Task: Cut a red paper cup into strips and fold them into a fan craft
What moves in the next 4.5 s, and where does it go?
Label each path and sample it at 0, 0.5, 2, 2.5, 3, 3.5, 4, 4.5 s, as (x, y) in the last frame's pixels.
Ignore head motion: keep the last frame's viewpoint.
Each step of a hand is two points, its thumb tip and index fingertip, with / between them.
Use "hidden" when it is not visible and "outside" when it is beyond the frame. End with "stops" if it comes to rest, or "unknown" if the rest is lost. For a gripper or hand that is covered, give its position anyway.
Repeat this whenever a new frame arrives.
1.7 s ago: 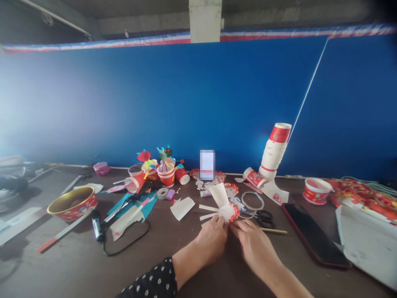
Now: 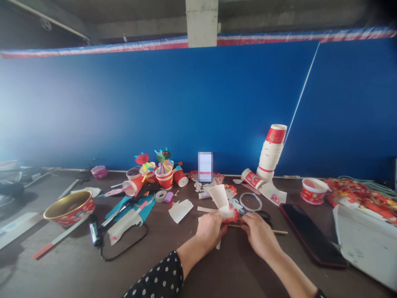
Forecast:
thin wooden stick: (257, 229) (263, 230) (263, 231) (263, 231) (249, 219) (255, 234) (253, 240) (252, 241)
left hand: (225, 227)/(228, 224) (226, 224)/(227, 224) (224, 223)/(221, 222) (225, 221)/(222, 220) (237, 250)/(230, 235) (229, 244)/(228, 249) (227, 245)/(227, 246) (226, 244)/(227, 245)
right hand: (247, 224)/(242, 229) (254, 225)/(249, 230) (234, 219)/(231, 219) (233, 220)/(229, 217) (243, 220)/(242, 225) (241, 236)/(239, 241) (240, 240)/(237, 245) (238, 244)/(234, 245)

